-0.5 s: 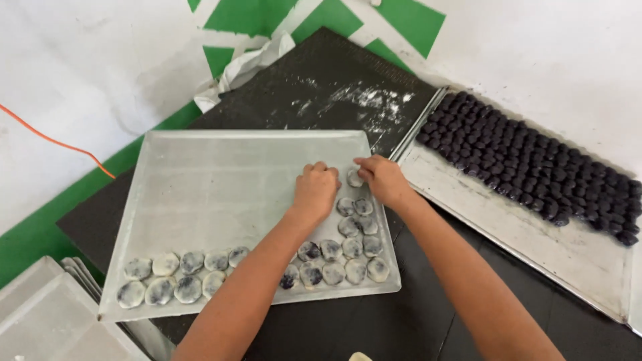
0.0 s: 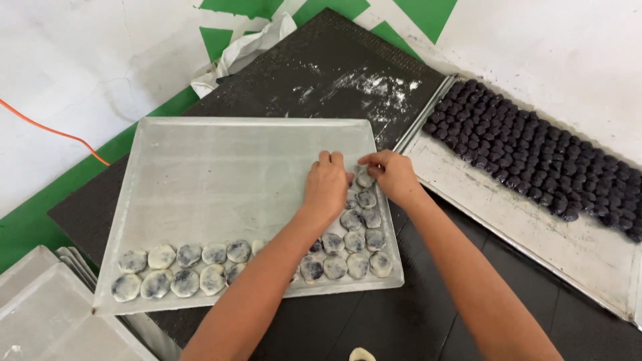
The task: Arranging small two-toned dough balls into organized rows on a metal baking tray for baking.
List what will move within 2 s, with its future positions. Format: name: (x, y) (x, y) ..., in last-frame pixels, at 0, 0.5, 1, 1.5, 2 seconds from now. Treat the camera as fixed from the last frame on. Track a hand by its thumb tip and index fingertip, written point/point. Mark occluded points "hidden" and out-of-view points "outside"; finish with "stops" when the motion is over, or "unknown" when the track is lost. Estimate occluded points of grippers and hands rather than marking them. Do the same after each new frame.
two-toned dough ball: (365, 178) (365, 182) (366, 189) (367, 197) (367, 197)
two-toned dough ball: hidden (351, 181) (350, 187) (348, 195) (348, 195)
left hand: (351, 174)/(341, 167) (355, 180)/(351, 172) (335, 165)/(338, 149) (271, 335)/(280, 310) (263, 330)/(272, 311)
right hand: (367, 172)/(361, 166) (366, 180)/(361, 169) (326, 208)/(344, 175) (336, 328)/(358, 276) (329, 274)/(351, 224)

